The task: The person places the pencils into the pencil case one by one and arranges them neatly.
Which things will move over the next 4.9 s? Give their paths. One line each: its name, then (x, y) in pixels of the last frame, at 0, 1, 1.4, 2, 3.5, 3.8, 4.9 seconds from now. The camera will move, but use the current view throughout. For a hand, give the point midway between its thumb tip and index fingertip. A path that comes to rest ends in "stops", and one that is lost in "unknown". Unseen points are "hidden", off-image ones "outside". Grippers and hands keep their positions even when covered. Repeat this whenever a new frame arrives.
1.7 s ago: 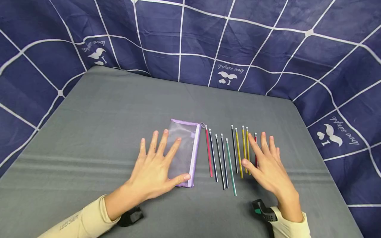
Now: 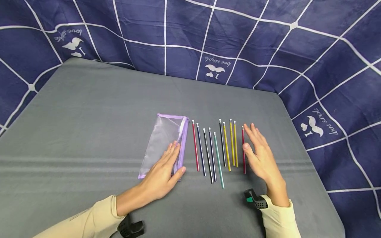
red striped pencil: (244, 150) (244, 150) (247, 146) (248, 148) (232, 148) (227, 149) (211, 150)
right hand: (243, 134) (247, 142) (244, 145) (245, 146) (234, 146) (227, 146) (208, 145)

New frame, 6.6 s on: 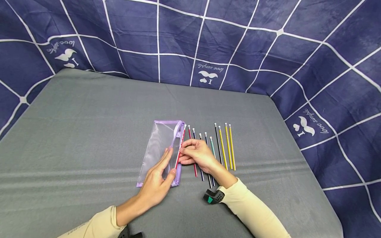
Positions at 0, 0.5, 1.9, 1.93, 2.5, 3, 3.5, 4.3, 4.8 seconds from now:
red striped pencil: (180, 149) (159, 153) stops
right hand: (177, 151) (173, 152) (220, 130) (221, 130) (230, 134) (230, 139) (230, 140) (233, 139) (235, 137)

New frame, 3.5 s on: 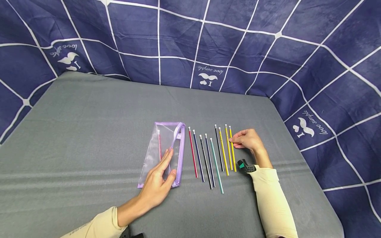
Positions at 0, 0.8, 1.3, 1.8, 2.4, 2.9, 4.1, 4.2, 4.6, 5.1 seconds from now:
yellow pencil: (233, 149) (234, 148) (234, 146) (232, 144) (224, 141) (216, 141) (199, 145) (198, 145) (192, 149) (185, 152)
right hand: (230, 141) (233, 140) (235, 139) (232, 135) (226, 133) (219, 132) (203, 136) (202, 137) (196, 140) (186, 144)

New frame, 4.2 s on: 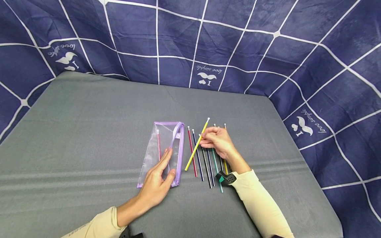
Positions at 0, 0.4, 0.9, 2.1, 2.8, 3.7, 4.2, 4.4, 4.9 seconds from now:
yellow pencil: (197, 144) (191, 148) (184, 151) (173, 153) stops
right hand: (201, 136) (195, 139) (185, 143) (175, 150) (191, 135) (204, 130) (213, 128) (215, 128) (224, 128)

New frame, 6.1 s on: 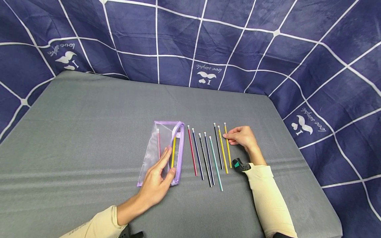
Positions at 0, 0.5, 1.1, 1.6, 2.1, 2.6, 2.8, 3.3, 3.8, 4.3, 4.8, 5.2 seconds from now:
yellow pencil: (228, 145) (228, 146) (230, 144) (230, 143) (228, 142) (223, 140) (222, 140) (214, 140) (206, 138) (197, 141) (189, 145) (184, 147)
right hand: (225, 136) (225, 137) (227, 135) (228, 133) (226, 132) (223, 131) (222, 131) (216, 132) (210, 131) (201, 135) (192, 139) (185, 143)

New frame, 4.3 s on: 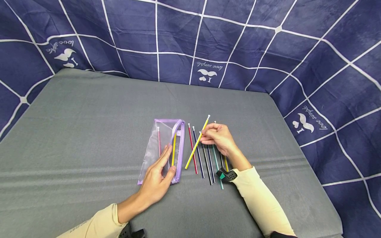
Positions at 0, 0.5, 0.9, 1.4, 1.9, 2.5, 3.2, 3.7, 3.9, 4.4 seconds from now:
yellow pencil: (198, 142) (189, 146) (183, 148) (177, 147) hidden hidden hidden hidden hidden hidden
yellow pencil: (226, 163) (226, 163) (226, 163) (226, 163) (226, 163) (226, 163) (226, 163) (226, 163) (226, 163) (222, 148)
right hand: (201, 133) (193, 137) (185, 141) (176, 144) (173, 147) (187, 141) (221, 133) (221, 136) (221, 139) (221, 141)

